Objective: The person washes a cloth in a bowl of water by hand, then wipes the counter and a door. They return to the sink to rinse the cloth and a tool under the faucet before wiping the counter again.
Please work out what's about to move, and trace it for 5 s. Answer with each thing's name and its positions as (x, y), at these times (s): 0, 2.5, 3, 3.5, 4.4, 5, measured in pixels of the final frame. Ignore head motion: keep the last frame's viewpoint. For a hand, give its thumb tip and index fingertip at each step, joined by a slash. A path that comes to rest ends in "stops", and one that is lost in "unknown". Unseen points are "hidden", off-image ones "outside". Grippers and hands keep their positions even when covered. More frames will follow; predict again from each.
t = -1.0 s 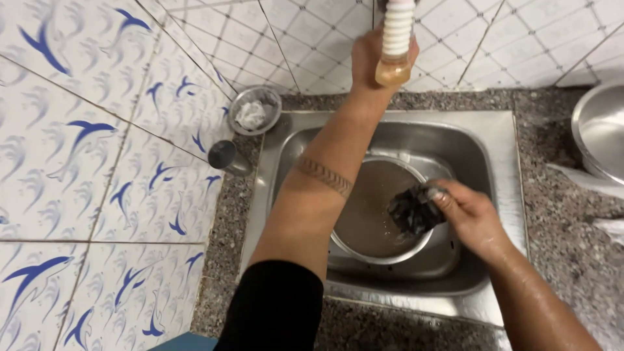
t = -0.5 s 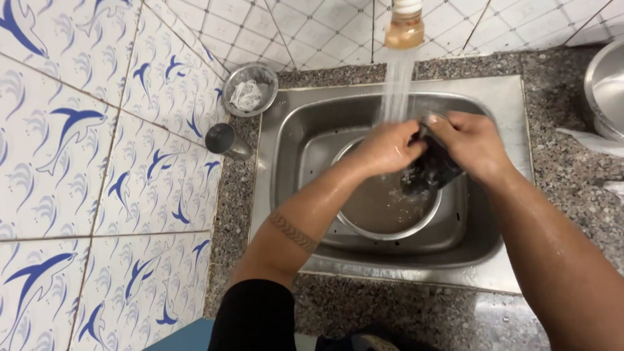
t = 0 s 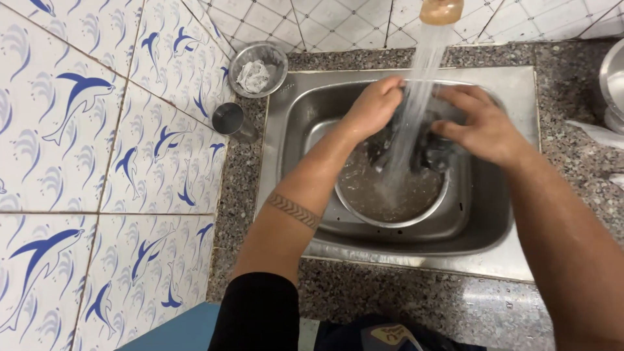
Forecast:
black cloth: (414, 137) (453, 99) (465, 109) (448, 131) (425, 119) (388, 186)
left hand: (399, 95)/(405, 90) (480, 113)/(472, 76) (444, 129)/(430, 107) (439, 117)/(431, 109) (417, 144)/(425, 150) (416, 179)/(419, 179)
right hand: (434, 121)/(437, 101) (492, 108)/(489, 101) unknown

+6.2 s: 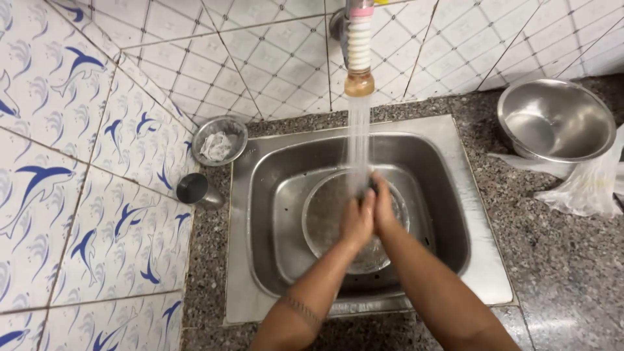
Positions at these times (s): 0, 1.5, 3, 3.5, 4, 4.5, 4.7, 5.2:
black cloth: (370, 189) (355, 239) (365, 194) (358, 189) (352, 231) (368, 226) (374, 221) (369, 195)
left hand: (365, 187)/(354, 177) (374, 226)/(378, 223) (370, 192)/(360, 179) (370, 180)/(352, 164) (364, 210)/(370, 213) (368, 217)/(366, 213) (368, 201)/(374, 192) (355, 185)/(356, 182)
right hand: (378, 176)/(356, 173) (374, 223)/(352, 202) (367, 180)/(352, 173) (386, 175)/(359, 170) (373, 214)/(351, 195) (363, 228)/(362, 224) (366, 213)/(367, 213) (395, 178)/(393, 177)

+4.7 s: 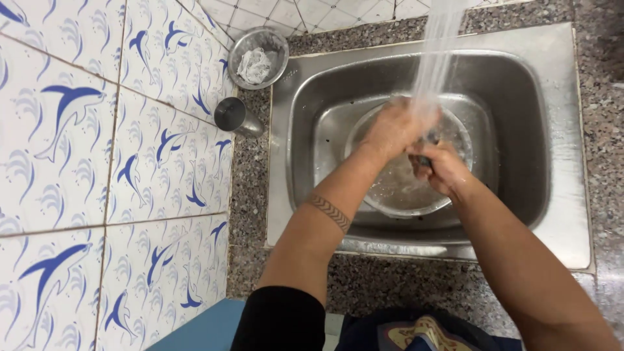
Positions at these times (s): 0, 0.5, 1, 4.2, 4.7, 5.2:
black cloth: (423, 156) (422, 126) (413, 138) (476, 99) (397, 127) (423, 115)
left hand: (419, 133)/(428, 123) (406, 113)/(408, 109) (445, 80)/(442, 73) (445, 103)/(445, 80) outside/(408, 9) outside
right hand: (415, 147)/(415, 147) (460, 107)/(457, 105) (444, 112)/(453, 99) (531, 100)/(525, 79) (397, 110)/(397, 91) (423, 99)/(426, 79)

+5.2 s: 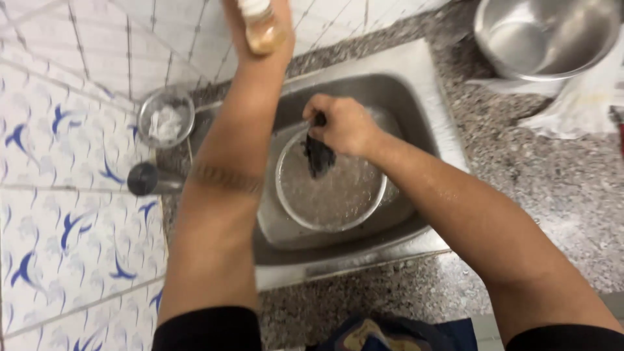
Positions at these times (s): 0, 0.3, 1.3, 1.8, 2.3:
black cloth: (318, 149) (337, 140) (328, 202) (322, 171) (331, 165)
left hand: (313, 24)/outside (357, 155)/(341, 113) (335, 191)/(346, 196) (336, 183)/(331, 183) (323, 176)/(323, 162)
right hand: (314, 136)/(311, 118) (328, 138)/(330, 120) (359, 208)/(315, 198) (327, 155)/(318, 144) (335, 189)/(331, 170)

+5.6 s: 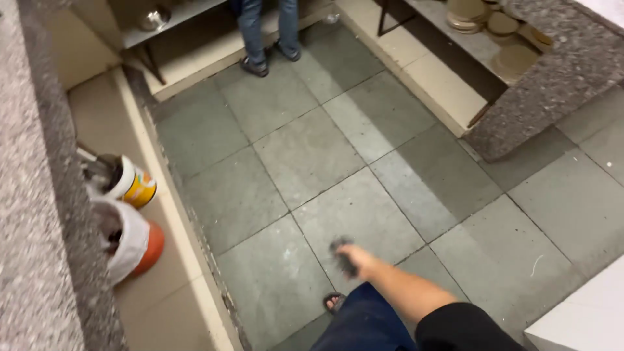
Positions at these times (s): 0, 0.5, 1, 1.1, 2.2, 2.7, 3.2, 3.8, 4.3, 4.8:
right hand: (334, 246)/(333, 249) (441, 73)/(423, 75) (341, 299)/(345, 295) (330, 296)/(332, 293) unknown

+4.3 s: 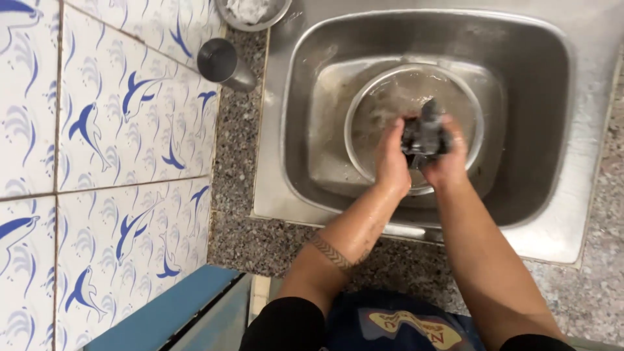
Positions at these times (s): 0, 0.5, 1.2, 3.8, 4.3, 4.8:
dark grey-green cloth: (425, 135) (448, 137) hidden hidden (436, 140) (446, 192)
left hand: (396, 127)/(408, 120) (455, 148)/(460, 119) (470, 155)/(454, 142) unknown
right hand: (452, 116)/(425, 110) (468, 123)/(442, 101) (501, 108)/(428, 104) unknown

